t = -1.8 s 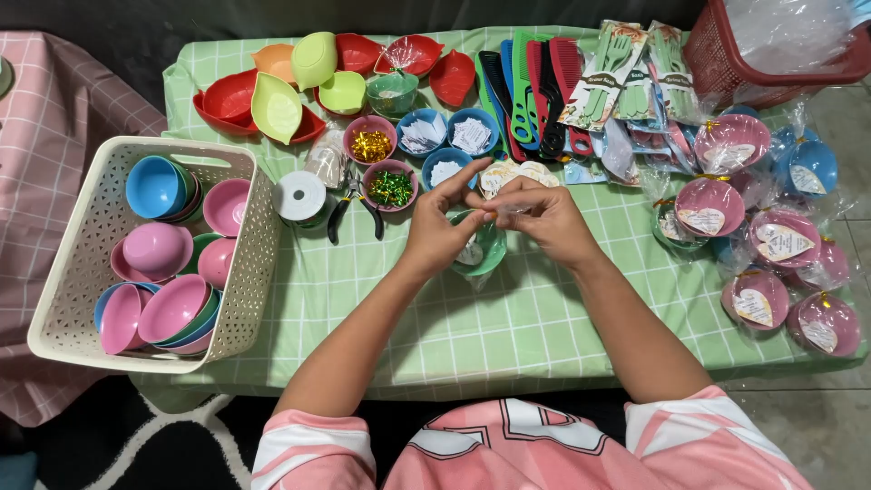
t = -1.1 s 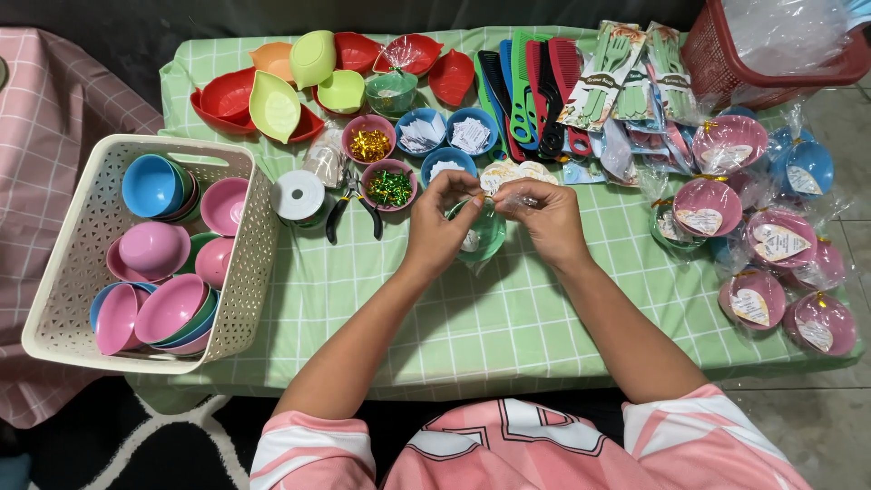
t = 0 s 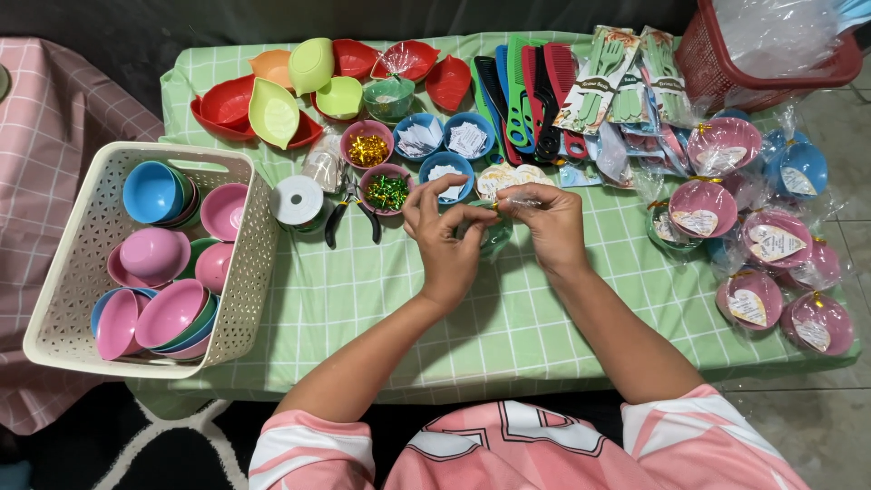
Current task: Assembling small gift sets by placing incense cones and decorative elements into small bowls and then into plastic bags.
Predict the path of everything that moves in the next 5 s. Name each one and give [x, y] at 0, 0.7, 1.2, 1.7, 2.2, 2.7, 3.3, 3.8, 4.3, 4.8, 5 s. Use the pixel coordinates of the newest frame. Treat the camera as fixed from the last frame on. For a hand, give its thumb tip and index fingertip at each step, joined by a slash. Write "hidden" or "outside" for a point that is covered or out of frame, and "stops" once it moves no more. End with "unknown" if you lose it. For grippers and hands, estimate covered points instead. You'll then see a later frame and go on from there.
green bowl with tag in clear bag: [493, 233] [506, 236] [502, 239] [486, 234] [491, 234] [491, 238] [488, 246] [499, 252] [504, 256] [493, 250] [491, 251]
gold twist tie: [495, 207] [497, 201] [488, 202] [478, 200] [486, 193] [491, 199] hidden hidden hidden [500, 213] [500, 214]
left hand: [494, 211]/[492, 217] [493, 201]/[490, 197] [486, 210]/[485, 187] [474, 200]/[475, 184] [476, 201]/[480, 190] [480, 199]/[486, 189] [490, 205]/[493, 199] [504, 219]/[506, 213] [505, 222]/[505, 219] [492, 210]/[490, 209] [494, 212]/[491, 211]
right hand: [493, 202]/[499, 192] [496, 198]/[509, 166] [492, 191]/[506, 171] [479, 205]/[488, 204] [495, 195]/[493, 196] [502, 194]/[505, 201] [510, 210]/[512, 151] [500, 190]/[514, 201] [492, 195]/[504, 194] [514, 193]/[529, 156] [514, 193]/[518, 161]

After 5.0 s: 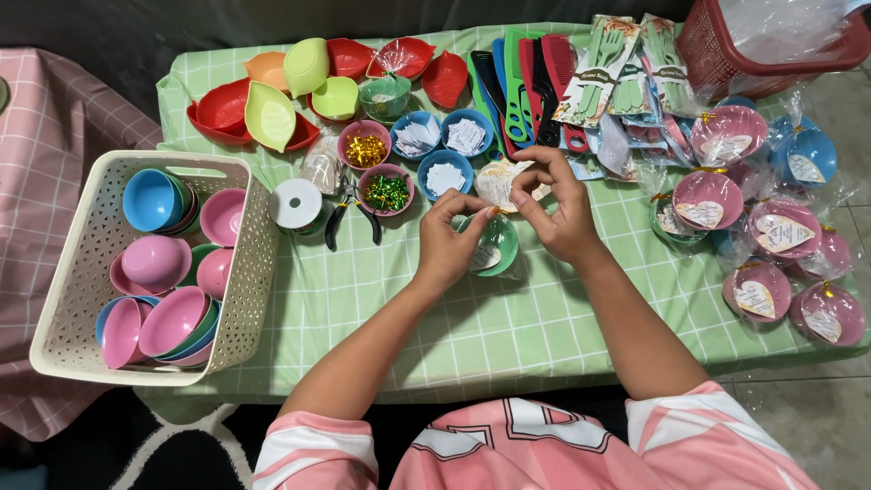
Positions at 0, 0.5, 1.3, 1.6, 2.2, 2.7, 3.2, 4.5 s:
gold twist tie: [499, 211] [499, 210] [498, 208] [498, 211] [488, 198] [477, 205] stops
left hand: [493, 210]/[490, 209] [502, 216]/[498, 215] [491, 207]/[488, 210] [494, 209]/[491, 214] [479, 192]/[473, 175] [472, 186]/[464, 177] [461, 186]/[444, 184] [471, 194]/[455, 178]
right hand: [512, 190]/[516, 157] [493, 185]/[497, 190] [500, 189]/[516, 142] [502, 189]/[528, 141] [481, 203]/[484, 185] [477, 209]/[476, 201] [486, 200]/[486, 197] [485, 203]/[494, 167]

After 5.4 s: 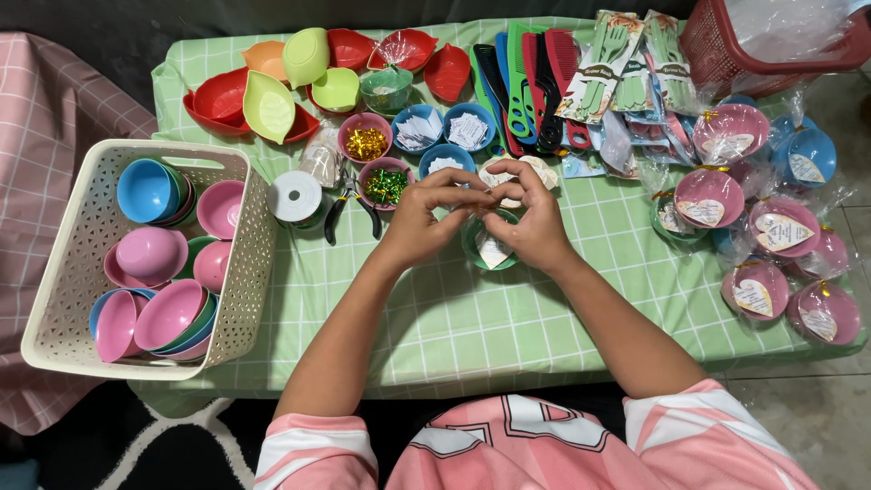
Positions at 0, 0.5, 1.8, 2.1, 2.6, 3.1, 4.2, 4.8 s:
gold twist tie: [483, 207] [479, 207] [483, 198] [491, 192] [495, 200] [490, 200] hidden [501, 212]
left hand: [475, 207]/[492, 200] [473, 205]/[495, 194] [449, 170]/[429, 144] [489, 194]/[485, 187] [486, 192]/[485, 190] [478, 190]/[474, 196] [492, 203]/[492, 199] [494, 208]/[492, 207]
right hand: [484, 215]/[488, 170] [481, 214]/[494, 168] [492, 197]/[514, 161] [498, 194]/[515, 165] [505, 183]/[506, 184] [499, 186]/[505, 196] [484, 205]/[512, 140] [501, 191]/[522, 135]

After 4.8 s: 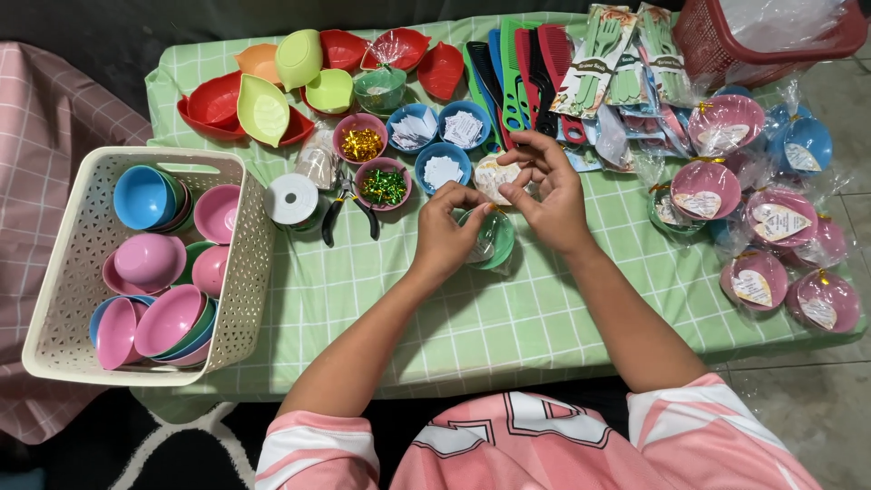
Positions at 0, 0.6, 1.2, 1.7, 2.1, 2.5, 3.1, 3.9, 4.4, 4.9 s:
green bowl with tag in clear bag: [490, 242] [483, 216] [659, 273] [674, 284] [684, 271] stops
gold twist tie: [497, 210] [468, 185] hidden hidden hidden [664, 244] stops
clear plastic bag: hidden hidden hidden hidden hidden hidden hidden [768, 13] outside [842, 9]
left hand: [490, 205]/[488, 205] [454, 173]/[464, 184] [479, 191]/[484, 185] [490, 205]/[493, 200] [470, 240]/[467, 237] [449, 252]/[455, 247] [452, 252]/[457, 251] [462, 262]/[463, 263] stops
right hand: [496, 188]/[516, 132] [489, 212]/[492, 161] [681, 261]/[676, 236] [643, 294]/[661, 267] [652, 289]/[661, 260] [827, 45]/[807, 35] [782, 13]/[759, 19] [780, 31]/[766, 21] outside outside

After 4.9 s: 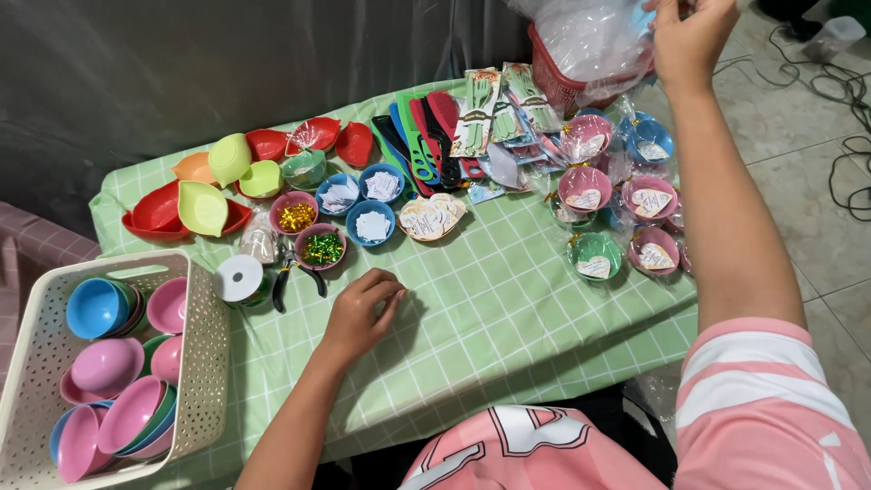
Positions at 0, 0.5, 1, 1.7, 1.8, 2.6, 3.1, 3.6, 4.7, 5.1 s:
clear plastic bag: [626, 41] [470, 183] [405, 256] [405, 297] [418, 299] [401, 283] [401, 285] [404, 281] [432, 269] [425, 276]
small pink bowl: [169, 306] [169, 306] [169, 306] [169, 306] [169, 306] [169, 306] [164, 290] [360, 200] [401, 216] [403, 230]
left hand: [402, 289]/[404, 292] [392, 278]/[394, 257] [390, 265]/[382, 263] [382, 273]/[364, 236] [384, 277]/[376, 258] [130, 296]/[128, 286] [128, 307]/[132, 297] [337, 203]/[337, 176] [389, 227]/[379, 195] [387, 226]/[383, 209]
right hand: outside/[650, 4] [475, 156]/[485, 151] [414, 193]/[419, 193] [389, 236]/[391, 235] [385, 241]/[387, 241] [401, 230]/[402, 239] [403, 229]/[404, 238] [400, 238]/[399, 244] [414, 201]/[402, 186] [406, 202]/[407, 207]

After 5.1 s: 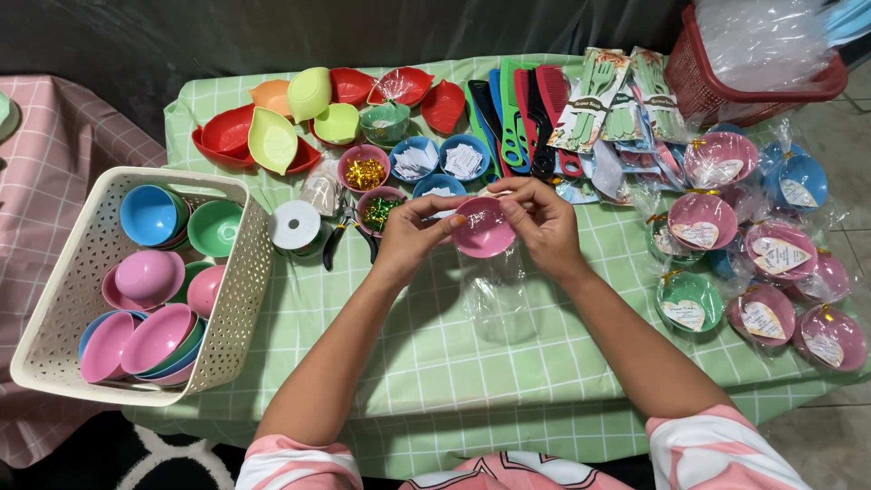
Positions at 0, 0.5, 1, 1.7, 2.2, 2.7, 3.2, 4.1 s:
clear plastic bag: [494, 283] [488, 269] [456, 255] [470, 263] [473, 267] [482, 265] [485, 276] [453, 289]
small pink bowl: [483, 227] [485, 208] [451, 194] [470, 206] [464, 210] [472, 207] [477, 218] [449, 258]
heart-shaped paper tag: hidden hidden [501, 211] [496, 172] [460, 197] [470, 198] [476, 212] [452, 252]
left hand: [466, 217]/[465, 196] [460, 214]/[459, 176] [430, 190]/[433, 167] [464, 217]/[455, 172] [464, 212]/[455, 174] [445, 202]/[455, 179] [447, 201]/[442, 209] [434, 193]/[430, 202]
right hand: [497, 198]/[496, 203] [537, 174]/[520, 178] [507, 214]/[500, 200] [499, 160]/[500, 157] [458, 180]/[455, 183] [491, 188]/[478, 171] [506, 185]/[498, 183] [471, 218]/[470, 209]

